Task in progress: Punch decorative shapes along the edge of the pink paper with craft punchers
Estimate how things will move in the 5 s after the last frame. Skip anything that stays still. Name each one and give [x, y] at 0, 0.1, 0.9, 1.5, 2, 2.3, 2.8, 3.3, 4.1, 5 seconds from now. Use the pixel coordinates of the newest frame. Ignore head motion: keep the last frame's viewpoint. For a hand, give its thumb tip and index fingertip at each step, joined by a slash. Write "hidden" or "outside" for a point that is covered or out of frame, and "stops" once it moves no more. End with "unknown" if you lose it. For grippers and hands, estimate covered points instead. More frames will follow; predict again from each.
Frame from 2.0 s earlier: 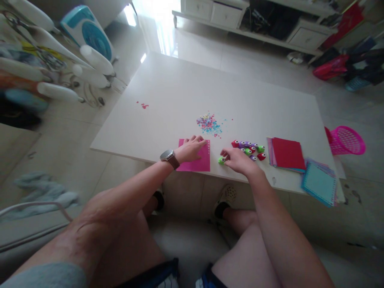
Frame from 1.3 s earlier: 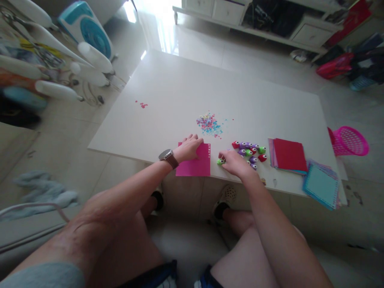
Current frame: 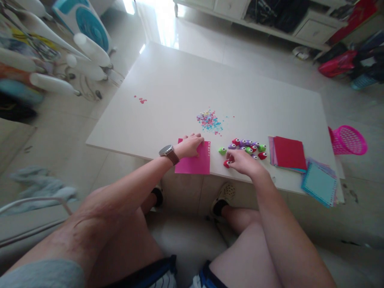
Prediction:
red craft puncher: [227, 163] [222, 162] [215, 156] [213, 158] [211, 159] [210, 158] [209, 159] [210, 159] [211, 159] [222, 153]
left hand: [198, 156]/[201, 147] [197, 156]/[202, 147] [197, 155]/[201, 147] [199, 155]/[204, 146] [200, 159]/[200, 154] [201, 159]/[200, 154] [209, 160]/[200, 155] [213, 158]/[201, 154] [211, 158]/[203, 151] [200, 163]/[200, 153]
right hand: [229, 163]/[226, 161] [224, 162]/[221, 161] [217, 157]/[215, 158] [212, 160]/[209, 159] [211, 159]/[209, 159] [210, 158]/[208, 159] [209, 158]/[209, 157] [208, 158]/[209, 157] [209, 159]/[211, 159] [224, 155]/[219, 153]

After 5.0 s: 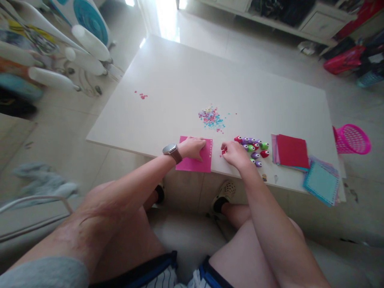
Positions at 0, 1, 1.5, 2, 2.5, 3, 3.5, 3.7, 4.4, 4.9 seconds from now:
red craft puncher: [224, 150] [227, 153] [229, 154] [227, 155] [211, 144] [166, 122] [147, 113] [139, 109] stops
purple craft puncher: [243, 153] [243, 153] [243, 153] [243, 153] [243, 153] [243, 153] [243, 153] [243, 153] [238, 154] [219, 156]
left hand: [201, 161]/[202, 151] [200, 162]/[200, 152] [200, 161]/[200, 152] [202, 156]/[204, 150] [211, 149]/[213, 148] [167, 126]/[168, 123] [166, 124]/[166, 119] [162, 122]/[159, 113] [198, 153]/[205, 139] [194, 147]/[197, 143]
right hand: [226, 152]/[220, 151] [227, 147]/[220, 139] [240, 150]/[233, 147] [231, 155]/[225, 155] [214, 147]/[211, 147] [214, 148]/[211, 149] [214, 150]/[211, 151] [210, 156]/[208, 158] [240, 155]/[237, 153] [221, 157]/[216, 156]

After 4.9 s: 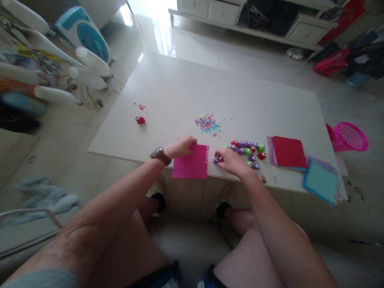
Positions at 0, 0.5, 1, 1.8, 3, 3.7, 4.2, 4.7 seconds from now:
left hand: [192, 153]/[195, 149] [192, 147]/[198, 142] [192, 147]/[198, 141] [201, 163]/[198, 158] [211, 159]/[200, 157] [210, 158]/[201, 156] [196, 158]/[196, 156] [207, 159]/[209, 158]
right hand: [220, 161]/[214, 160] [216, 158]/[213, 159] [216, 159]/[211, 159] [211, 160]/[209, 161] [211, 161]/[213, 160] [209, 161]/[211, 159] [217, 160]/[213, 157] [222, 158]/[219, 157]

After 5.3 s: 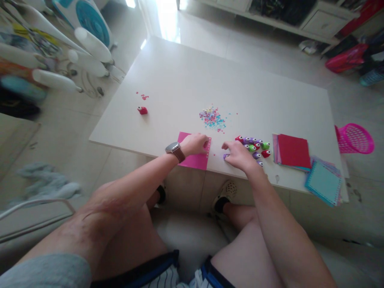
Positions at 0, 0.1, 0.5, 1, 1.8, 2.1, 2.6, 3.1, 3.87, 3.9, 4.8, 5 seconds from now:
purple craft puncher: [226, 157] [226, 157] hidden hidden [227, 157] [227, 157] [217, 143] [176, 121] [150, 109] stops
left hand: [204, 151]/[204, 149] [201, 151]/[200, 149] [200, 152]/[198, 149] [199, 155]/[195, 150] [200, 155]/[198, 151] [204, 147]/[206, 149] [215, 145]/[215, 141] [176, 124]/[179, 122] [173, 123]/[170, 118] [176, 124]/[175, 119] [194, 148]/[197, 137] [191, 145]/[197, 139]
right hand: [229, 156]/[221, 152] [226, 157]/[217, 153] [224, 151]/[217, 141] [219, 154]/[211, 151] [229, 156]/[223, 152] [232, 157]/[224, 156] [217, 148]/[211, 140] [215, 149]/[211, 145] [207, 160]/[204, 158] [207, 159]/[204, 158] [231, 147]/[225, 142] [229, 149]/[222, 145]

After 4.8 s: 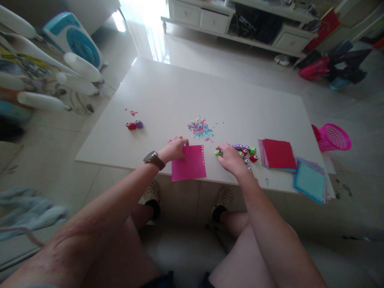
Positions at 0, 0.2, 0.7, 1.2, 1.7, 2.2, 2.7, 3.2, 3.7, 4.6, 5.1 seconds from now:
green craft puncher: [218, 153] [215, 155] [213, 160] [208, 161] [209, 160] [210, 160] [210, 159] [210, 161] [208, 163] stops
left hand: [185, 159]/[187, 148] [181, 156]/[188, 149] [182, 151]/[190, 146] [183, 151]/[190, 145] [183, 151]/[191, 145] [183, 152]/[191, 145] [183, 152]/[192, 144] [183, 151]/[192, 144] [192, 159]/[193, 155] [195, 164]/[193, 160] [195, 164]/[193, 160]
right hand: [221, 155]/[215, 150] [219, 157]/[212, 153] [217, 161]/[210, 157] [212, 162]/[207, 161] [210, 161]/[207, 161] [212, 161]/[209, 160] [213, 161]/[209, 160] [212, 162]/[209, 161] [208, 163]/[206, 162] stops

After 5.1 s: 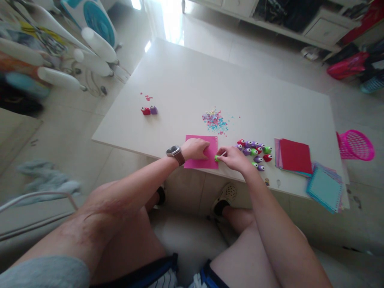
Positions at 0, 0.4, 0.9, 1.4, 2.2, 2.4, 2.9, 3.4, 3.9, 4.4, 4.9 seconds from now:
green craft puncher: [217, 158] [219, 158] [216, 158] [217, 158] [217, 157] [217, 157] [222, 156] [229, 158] [228, 159] [225, 157] [219, 149]
left hand: [206, 157]/[204, 153] [206, 157]/[204, 152] [212, 157]/[204, 152] [219, 155]/[206, 152] [214, 154]/[207, 147] [216, 154]/[207, 147] [206, 158]/[203, 151] [206, 159]/[203, 152] [205, 160]/[202, 154] [206, 156]/[205, 152] [219, 151]/[217, 149]
right hand: [217, 158]/[215, 158] [220, 158]/[217, 158] [216, 157]/[216, 157] [214, 157]/[219, 156] [214, 157]/[218, 156] [216, 158]/[218, 156] [223, 158]/[220, 154] [231, 159]/[223, 155] [227, 151]/[221, 143] [228, 158]/[220, 153] [217, 153]/[212, 148]

